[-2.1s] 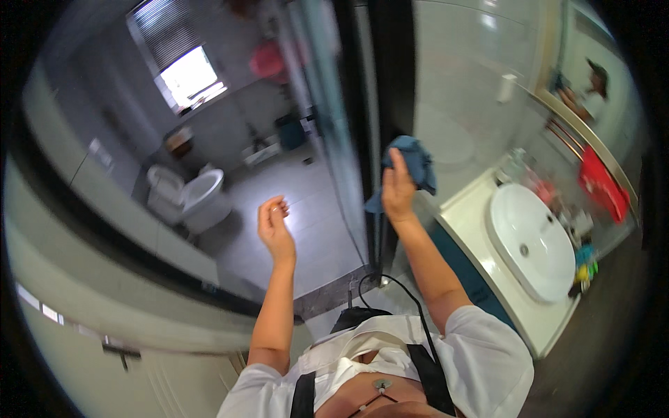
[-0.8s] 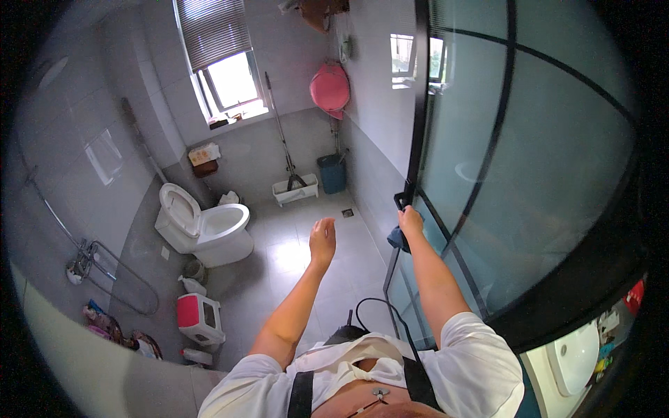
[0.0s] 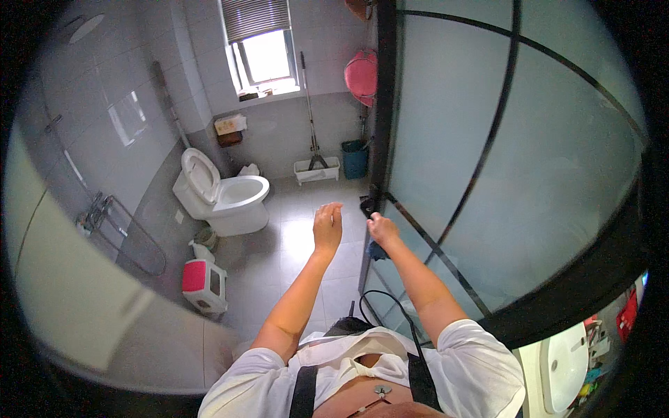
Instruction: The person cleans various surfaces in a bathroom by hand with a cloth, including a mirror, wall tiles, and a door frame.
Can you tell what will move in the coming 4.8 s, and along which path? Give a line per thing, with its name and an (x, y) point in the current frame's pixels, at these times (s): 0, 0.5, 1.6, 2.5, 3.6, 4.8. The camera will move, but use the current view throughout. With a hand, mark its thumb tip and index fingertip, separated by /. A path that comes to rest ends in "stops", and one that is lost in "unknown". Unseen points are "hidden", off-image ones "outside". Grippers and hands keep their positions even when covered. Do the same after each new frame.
blue cleaning cloth: (377, 251) (336, 326) (344, 400) (260, 397) hidden hidden
black-framed frosted glass door: (481, 167) (420, 198) (450, 305) (442, 389) stops
left hand: (337, 209)/(339, 206) (302, 286)/(302, 278) (270, 405)/(267, 400) (195, 398)/(178, 399) outside/(157, 414) outside/(101, 412)
right hand: (368, 220)/(374, 219) (312, 303)/(316, 297) (322, 386)/(325, 376) (240, 396)/(209, 391) unknown

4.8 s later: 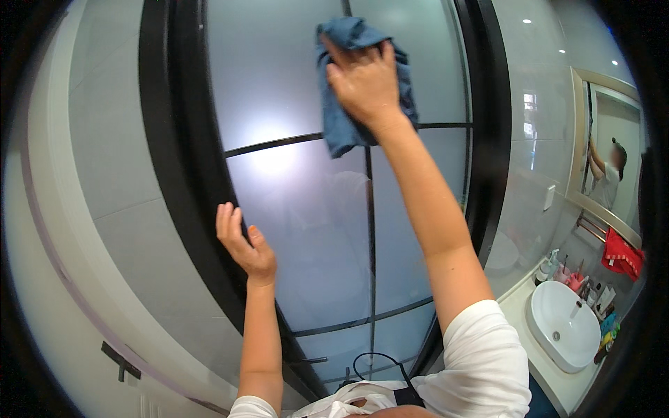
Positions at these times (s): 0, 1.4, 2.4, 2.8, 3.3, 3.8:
blue cleaning cloth: (364, 78) (460, 224) (278, 232) (447, 204) (368, 234) (309, 295)
left hand: (254, 227)/(238, 208) (285, 268)/(278, 253) (242, 286)/(232, 264) (259, 293)/(247, 273) (269, 321)/(262, 303) (274, 325)/(269, 311)
right hand: (331, 68)/(325, 40) (455, 217)/(456, 204) (265, 236)/(264, 230) (443, 191)/(450, 168) (350, 228)/(358, 207) (300, 300)/(299, 296)

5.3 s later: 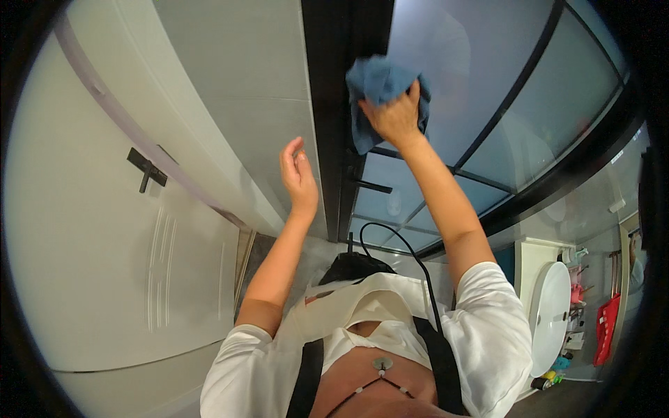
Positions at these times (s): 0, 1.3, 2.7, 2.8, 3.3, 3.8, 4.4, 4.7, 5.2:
blue cleaning cloth: (385, 94) (378, 142) outside outside (242, 107) (245, 4) (264, 101) (309, 41) (281, 131)
left hand: (302, 153)/(301, 140) (271, 140)/(277, 129) (178, 77)/(179, 64) (174, 79)/(174, 67) (175, 90)/(173, 79) (181, 90)/(180, 79) (182, 86)/(177, 79) (185, 83)/(180, 76) (190, 85)/(186, 77)
right hand: (366, 100)/(365, 86) (383, 156)/(382, 130) outside outside (234, 108)/(234, 99) (234, 7)/outside (260, 98)/(259, 80) (291, 42)/(292, 8) (273, 128)/(270, 116)

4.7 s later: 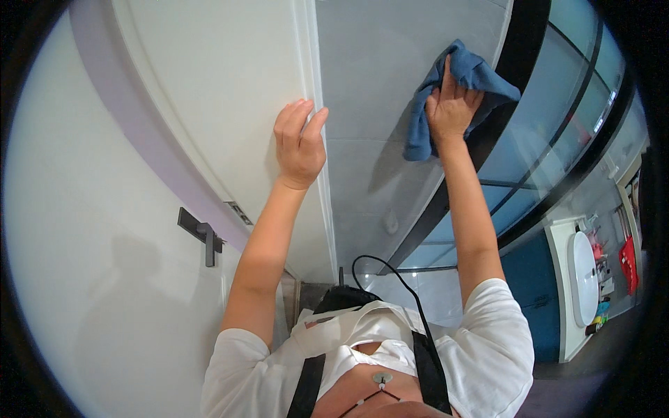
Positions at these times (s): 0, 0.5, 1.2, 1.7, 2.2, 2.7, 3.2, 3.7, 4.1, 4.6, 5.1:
blue cleaning cloth: (456, 94) (385, 175) (312, 78) (221, 80) (326, 167) (257, 138) (319, 211) (349, 165) (375, 170) (371, 166) (359, 137)
left hand: (311, 119)/(324, 110) (324, 123)/(332, 111) (218, 143)/(216, 127) (186, 141)/(187, 125) (213, 156)/(214, 141) (226, 176)/(226, 165) (246, 188)/(247, 177) (260, 177)/(257, 170) (279, 183)/(275, 174) (312, 175)/(315, 168) (307, 177)/(311, 173)
right hand: (427, 90)/(441, 59) (373, 174)/(370, 161) (284, 96)/(289, 73) (197, 95)/(189, 79) (308, 172)/(302, 152) (240, 143)/(234, 136) (315, 215)/(304, 203) (328, 173)/(326, 153) (363, 166)/(364, 149) (354, 174)/(353, 161) (347, 149)/(347, 122)

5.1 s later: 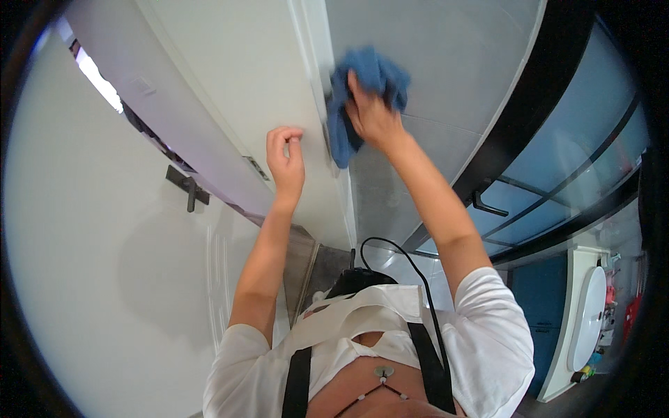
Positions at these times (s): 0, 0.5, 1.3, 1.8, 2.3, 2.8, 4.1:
blue cleaning cloth: (364, 96) (346, 175) (352, 144) (368, 106) (416, 175) (450, 116) (344, 186)
left hand: (295, 138)/(299, 134) (285, 144)/(290, 141) (303, 145)/(308, 138) (321, 165)/(321, 156) (331, 165)/(330, 157) (327, 157)/(330, 150) (303, 177)/(308, 173)
right hand: (347, 109)/(349, 76) (336, 181)/(351, 152) (341, 149)/(354, 121) (346, 115)/(349, 86) (403, 172)/(404, 155) (432, 97)/(464, 71) (338, 170)/(361, 143)

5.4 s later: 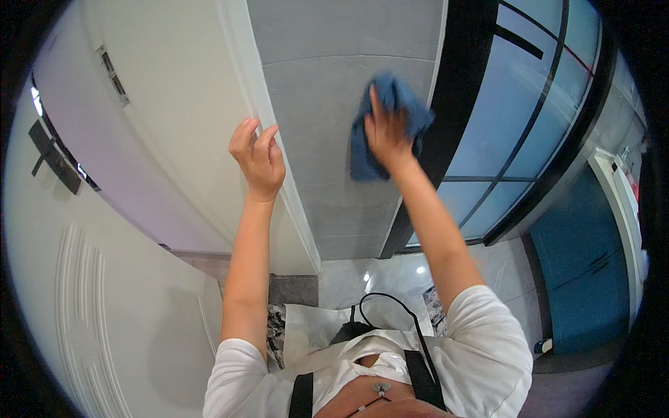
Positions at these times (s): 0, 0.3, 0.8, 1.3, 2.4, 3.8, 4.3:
blue cleaning cloth: (388, 122) (382, 197) (382, 171) (386, 160) (386, 161) (412, 176) (406, 106)
right hand: (365, 118)/(371, 87) (369, 199)/(372, 177) (370, 174)/(372, 146) (372, 162)/(376, 136) (373, 165)/(375, 144) (390, 177)/(395, 156) (387, 90)/(398, 59)

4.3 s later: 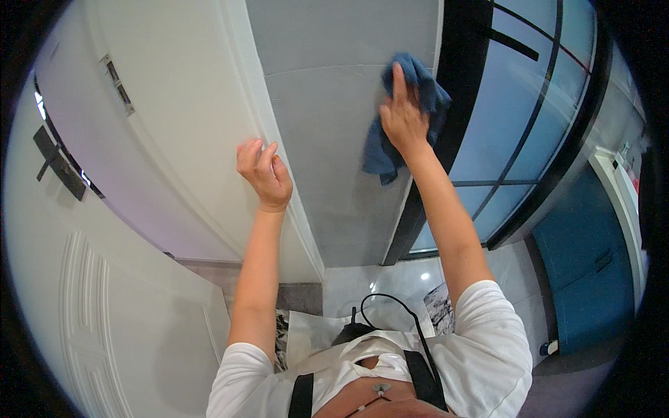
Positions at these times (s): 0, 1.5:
blue cleaning cloth: (405, 113) (385, 201)
left hand: (274, 157)/(273, 143) (258, 178)/(260, 166)
right hand: (386, 98)/(396, 66) (370, 208)/(368, 189)

